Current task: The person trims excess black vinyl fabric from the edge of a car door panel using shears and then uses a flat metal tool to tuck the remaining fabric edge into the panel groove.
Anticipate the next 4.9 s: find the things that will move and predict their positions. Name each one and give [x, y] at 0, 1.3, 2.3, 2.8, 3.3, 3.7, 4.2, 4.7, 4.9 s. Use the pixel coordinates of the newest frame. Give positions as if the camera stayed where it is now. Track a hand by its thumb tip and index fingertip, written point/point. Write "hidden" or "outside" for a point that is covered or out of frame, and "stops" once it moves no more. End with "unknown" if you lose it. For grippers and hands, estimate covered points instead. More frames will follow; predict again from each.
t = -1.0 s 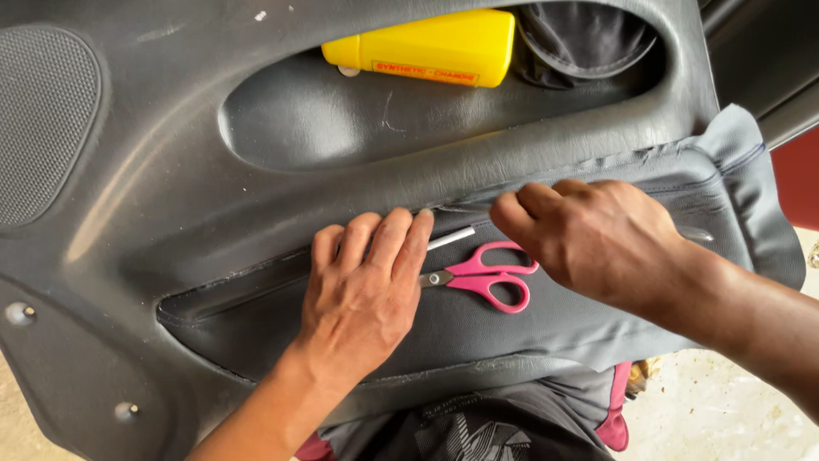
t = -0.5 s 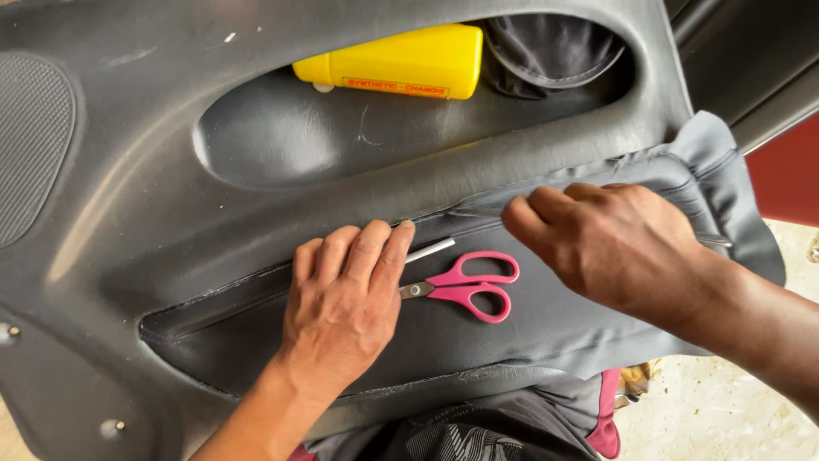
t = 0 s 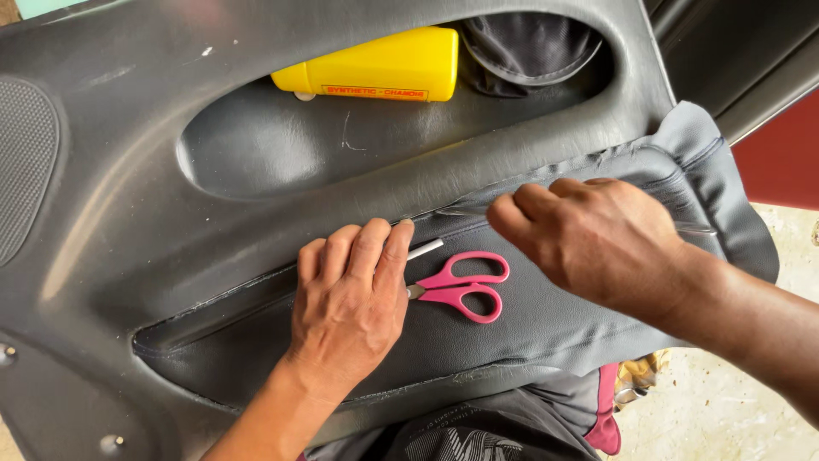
pink-handled scissors: [433, 289] [433, 289] [433, 289] [433, 289] [433, 289] [433, 289] [425, 314] [287, 391] [326, 418]
metal butter knife: [569, 220] [534, 224] [700, 265] [753, 279] [773, 283] [793, 287] [548, 330] [469, 297] [469, 275]
gray car door panel with black vinyl: [333, 211] [333, 211] [333, 211] [356, 182] [360, 195] [338, 205] stops
left hand: [400, 274]/[406, 222] [310, 291]/[304, 256] [391, 290]/[368, 234] unknown
right hand: [529, 220]/[529, 212] [493, 237]/[494, 228] [811, 247]/[810, 247] [749, 255]/[727, 270] [691, 296]/[675, 288] [776, 301]/[778, 306] [522, 344]/[537, 333] [461, 317]/[455, 300] [518, 349]/[509, 327]

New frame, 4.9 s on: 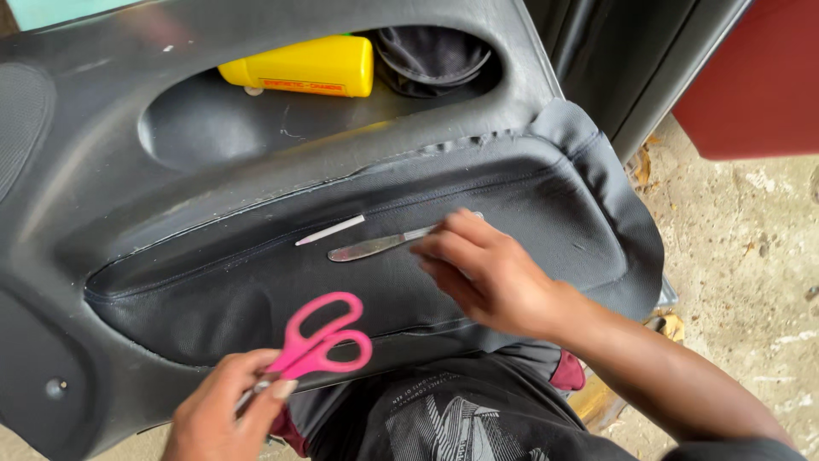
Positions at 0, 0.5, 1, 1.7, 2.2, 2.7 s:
pink-handled scissors: [288, 362] [492, 327] [530, 284] [606, 241] [606, 206] [606, 121]
left hand: [287, 381]/[275, 355] [469, 342]/[469, 333] [525, 291]/[513, 282] [439, 187]/[437, 143] [397, 164]/[426, 151] [470, 124]/[466, 132]
right hand: [433, 276]/[420, 255] [547, 358]/[532, 346] [561, 318]/[554, 275] [622, 269]/[628, 240] [619, 242]/[624, 212] [656, 138]/[655, 99]

